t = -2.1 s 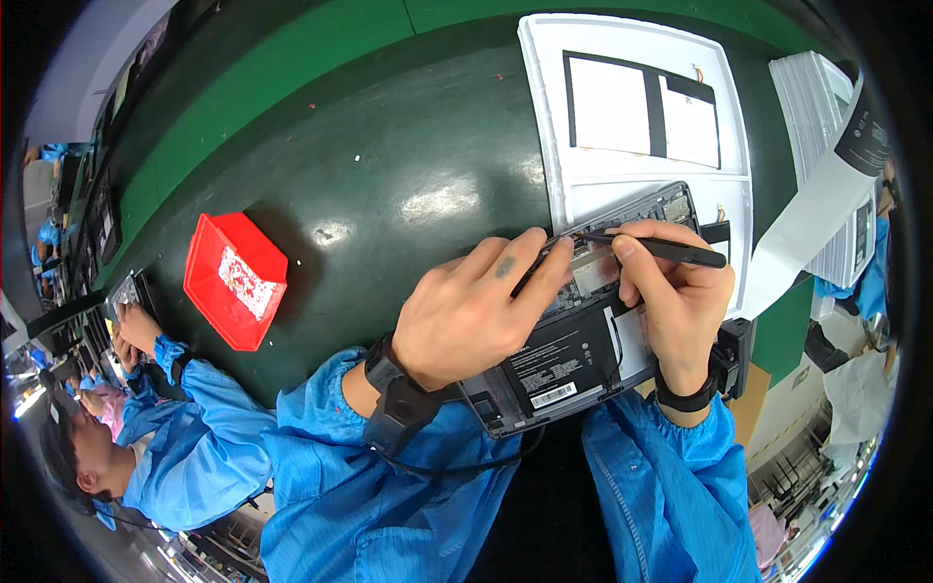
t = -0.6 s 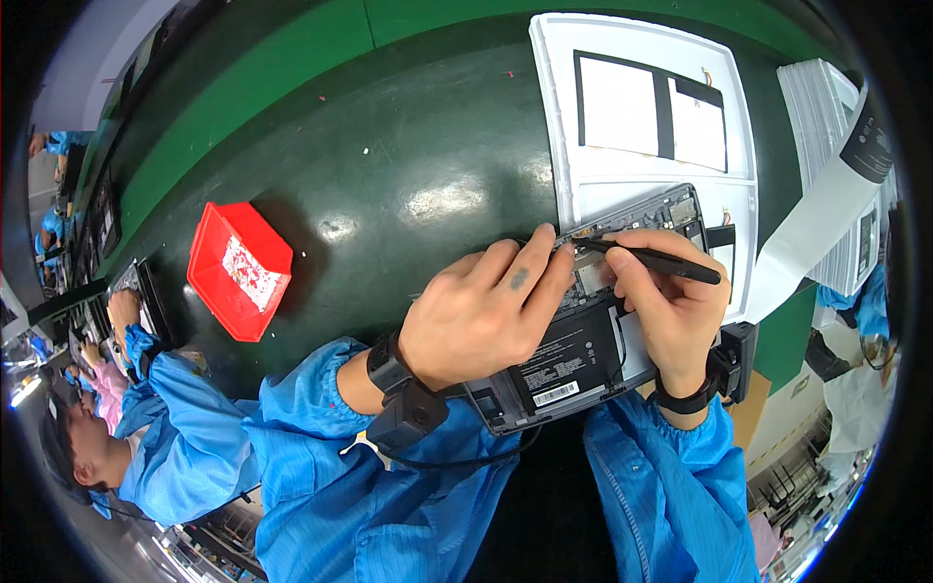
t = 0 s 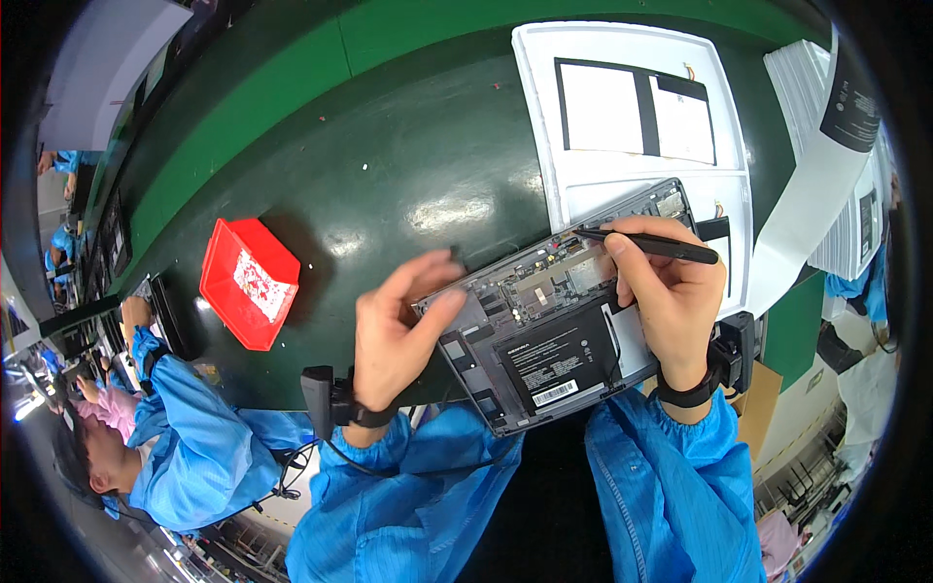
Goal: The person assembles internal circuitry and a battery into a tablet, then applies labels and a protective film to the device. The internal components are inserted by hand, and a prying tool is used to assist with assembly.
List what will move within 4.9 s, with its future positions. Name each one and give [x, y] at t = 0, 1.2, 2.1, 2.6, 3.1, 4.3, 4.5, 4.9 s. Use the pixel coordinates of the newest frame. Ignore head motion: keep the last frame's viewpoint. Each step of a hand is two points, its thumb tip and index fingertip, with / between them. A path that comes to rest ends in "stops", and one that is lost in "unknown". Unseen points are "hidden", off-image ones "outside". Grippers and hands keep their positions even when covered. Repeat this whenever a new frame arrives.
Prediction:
open tablet with exposed circuitry: [554, 309] outside stops
long strip of black labels: [824, 175] [824, 175] [765, 140] [766, 125] [798, 134] hidden hidden hidden
black barcode label: hidden hidden hidden [767, 364] hidden [667, 103] [664, 106] [680, 110]
left hand: [460, 298]/[448, 256] [465, 9]/outside [785, 284]/[791, 284] [780, 267]/[792, 275] [782, 316]/[743, 291] [586, 104]/[603, 76] [581, 93]/[610, 63] [603, 114]/[642, 103]
right hand: [615, 247]/[616, 225] [834, 232]/[865, 209] [792, 363]/[806, 347] [786, 346]/[796, 341] unknown

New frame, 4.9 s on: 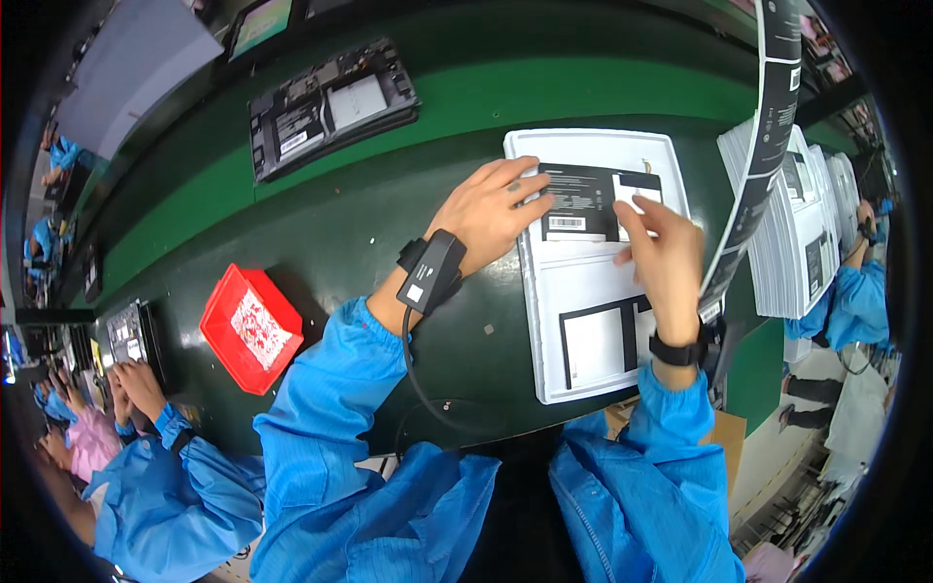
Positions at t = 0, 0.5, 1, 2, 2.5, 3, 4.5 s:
long strip of black labels: [765, 153] [779, 237] [757, 219] [713, 209] [759, 236] stops
black barcode label: [577, 203] [625, 211] stops
black barcode label: hidden [701, 362] [706, 368] [792, 384] [625, 367] [630, 383] [650, 328]
left hand: [513, 210]/[547, 198] [667, 351]/[685, 276] [703, 295]/[708, 297] [717, 271]/[716, 271] [619, 348]/[628, 335] [619, 390]/[636, 312] [593, 355]/[619, 336]
right hand: [624, 207]/[631, 208] [732, 323]/[738, 311] [714, 354]/[718, 347] [809, 401]/[809, 403] [662, 370]/[674, 346] [641, 383]/[648, 370] [669, 318]/[665, 318]

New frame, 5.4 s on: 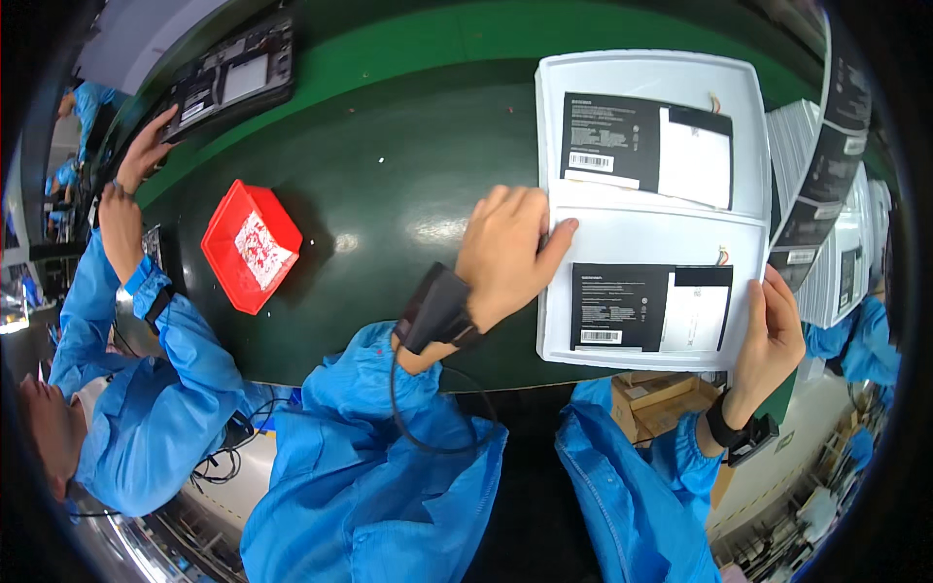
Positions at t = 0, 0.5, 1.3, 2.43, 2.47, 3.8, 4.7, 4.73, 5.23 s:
long strip of black labels: [828, 160] [828, 160] [828, 160] [738, 192] [738, 192] [730, 146] [778, 113] stops
white tray with two batteries: [656, 208] [635, 207] [417, 224] stops
black barcode label: [602, 138] [575, 144] [344, 188] [346, 195] stops
black barcode label: [612, 306] [599, 316] [389, 318] [398, 318] stops
black barcode label: hidden hidden hidden [696, 336] [695, 335] [766, 407] [619, 169] [622, 156] [602, 143]
black barcode label: hidden hidden hidden [692, 260] [693, 261] [707, 211] [750, 191] stops
left hand: [565, 231]/[536, 232] [544, 225]/[516, 244] [330, 265]/[317, 257] [713, 266]/[720, 284] [713, 268]/[720, 286] [683, 261]/[638, 265] [556, 148]/[557, 115] [551, 139]/[555, 108] [524, 133]/[556, 109]
right hand: [758, 287]/[759, 280] [757, 287]/[756, 277] [792, 288]/[811, 267] [727, 325]/[739, 317] [727, 325]/[738, 319] [804, 392]/[805, 378] [648, 166]/[653, 169] [646, 158]/[648, 165] [630, 143]/[631, 154]

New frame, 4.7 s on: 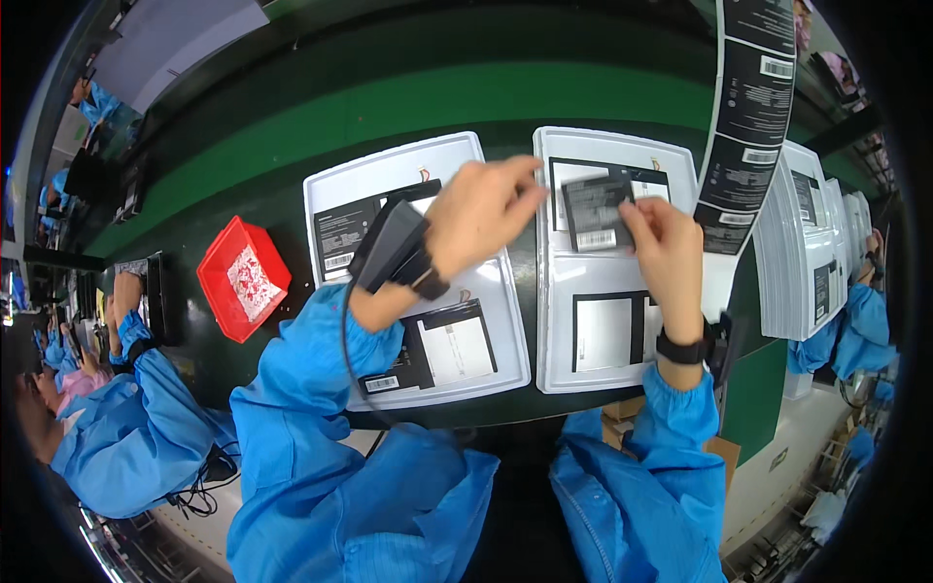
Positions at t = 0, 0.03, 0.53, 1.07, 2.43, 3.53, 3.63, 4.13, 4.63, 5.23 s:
long strip of black labels: [746, 146] [746, 146] [746, 146] [746, 146] [701, 167] [739, 221] stops
black barcode label: [598, 213] [599, 202] [581, 193] stops
black barcode label: [725, 229] [725, 229] [725, 229] [725, 229] [668, 282] [575, 381] [601, 338] [602, 330] [606, 329] [611, 307]
black barcode label: hidden hidden hidden hidden [706, 211] [742, 216] stops
left hand: [541, 197]/[541, 168] [536, 190]/[539, 161] [511, 185]/[539, 162] [508, 198]/[555, 189] [703, 226]/[711, 216] [547, 387]/[538, 384] [543, 360]/[546, 344] [526, 331]/[552, 312] [546, 339]/[570, 319] [617, 406]/[639, 347]
right hand: [624, 209]/[627, 212] [621, 202]/[623, 209] [606, 191]/[607, 201] [605, 190]/[609, 197] [719, 266]/[730, 265] [605, 366]/[609, 359] [632, 337]/[632, 336] [633, 332]/[633, 332] [643, 336]/[644, 330] [707, 309]/[716, 300]

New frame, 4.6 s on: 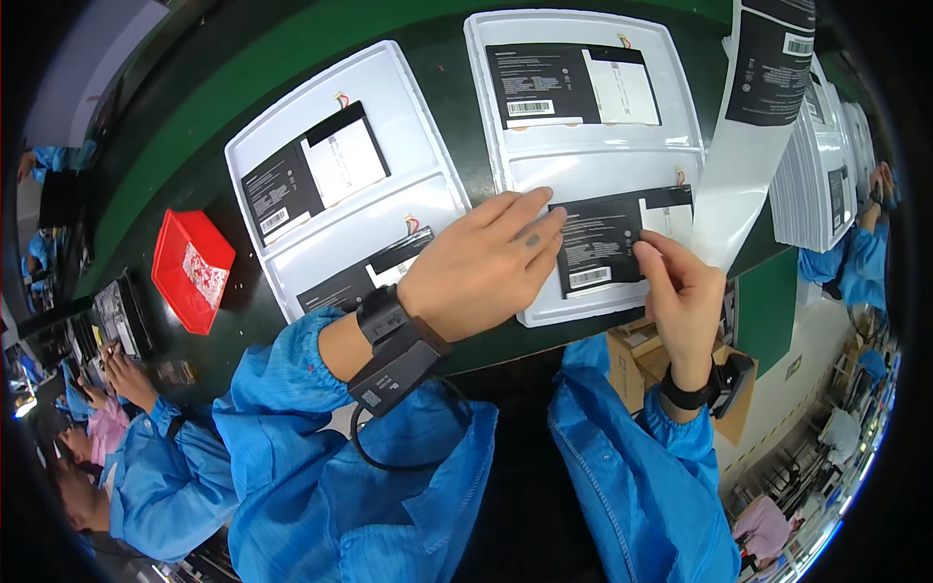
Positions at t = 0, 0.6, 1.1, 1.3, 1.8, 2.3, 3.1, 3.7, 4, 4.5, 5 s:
long strip of black labels: [758, 117] [758, 117] [758, 117] [758, 117] [758, 117] [758, 117] [763, 146] [673, 128] [677, 136] [698, 107] [768, 69]
white tray with two batteries: [595, 154] [599, 151] [615, 149] [588, 140] [343, 215] [365, 211] [351, 203] stops
black barcode label: [536, 85] [536, 85] [541, 78] [504, 59] [267, 185] [288, 186] [275, 189] stops
black barcode label: [599, 243] [601, 216] [615, 252] [593, 258] [351, 311] [360, 308] hidden hidden hidden hidden hidden
black barcode label: [767, 85] [767, 85] [767, 85] [767, 85] [767, 85] [767, 85] [701, 304] [699, 320] [689, 311] [829, 447] [535, 228]
black barcode label: hidden hidden hidden hidden hidden hidden [723, 270] [687, 256] [684, 250] [686, 195] [733, 229]
left hand: [525, 263]/[552, 236] [622, 336]/[641, 263] [518, 205]/[486, 209] [473, 206]/[450, 224] [271, 273]/[251, 251] [284, 279]/[261, 252] [764, 236]/[761, 220] [693, 195]/[720, 223] [696, 199]/[721, 226] [686, 242]/[661, 236] [520, 236]/[523, 237]
right hand: [644, 249]/[645, 242] [716, 216]/[725, 205] [743, 218]/[742, 211] [733, 214]/[732, 202] [501, 245]/[493, 224] [789, 214]/[809, 199] [685, 349]/[686, 344] [721, 309]/[734, 296] [712, 308]/[724, 299] [836, 436]/[834, 429] [617, 232]/[644, 170]

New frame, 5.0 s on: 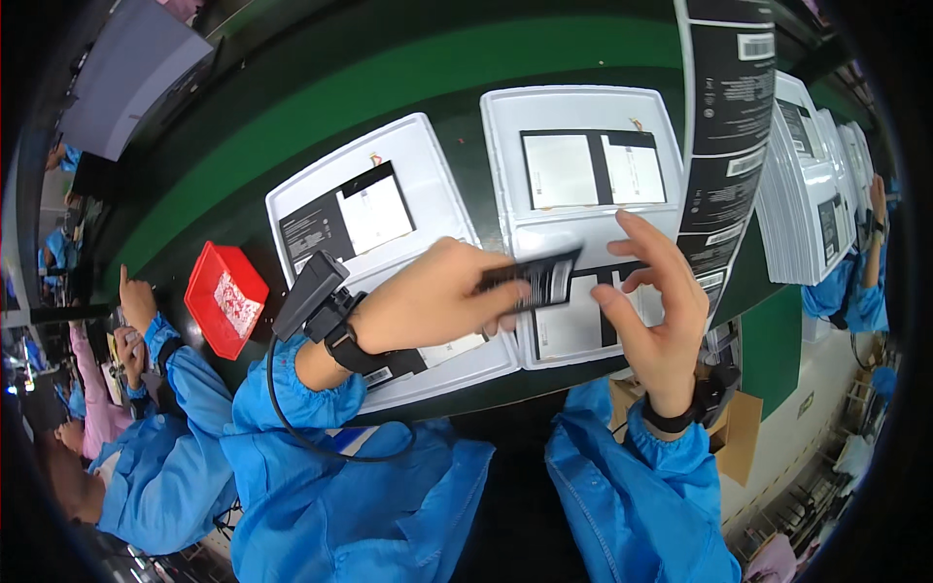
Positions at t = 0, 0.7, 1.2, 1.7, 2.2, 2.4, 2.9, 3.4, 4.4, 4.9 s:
long strip of black labels: [726, 146] [726, 146] [726, 146] [726, 146] [711, 151] [702, 156] [687, 169] [672, 164] [706, 187] [706, 187]
black barcode label: [532, 281] [558, 163] stops
black barcode label: [706, 291] [706, 291] [706, 291] [706, 291] [688, 304] [682, 308] [676, 319] [674, 323] [540, 359] [560, 313]
left hand: [522, 288]/[525, 290] [475, 175]/[501, 147] [474, 178]/[518, 151] [519, 198]/[537, 154] [693, 293]/[695, 262] [691, 268]/[700, 256] [683, 268]/[699, 257] [675, 252]/[688, 248] [513, 356]/[516, 342] [489, 319]/[504, 302]
right hand: [604, 283]/[625, 228] [592, 157]/[592, 158] [591, 156]/[593, 157] [600, 230]/[605, 204] [721, 282]/[727, 273] [707, 290]/[715, 282] [705, 307]/[714, 295] [722, 319]/[730, 318] [579, 350]/[584, 335] [602, 305]/[601, 305]

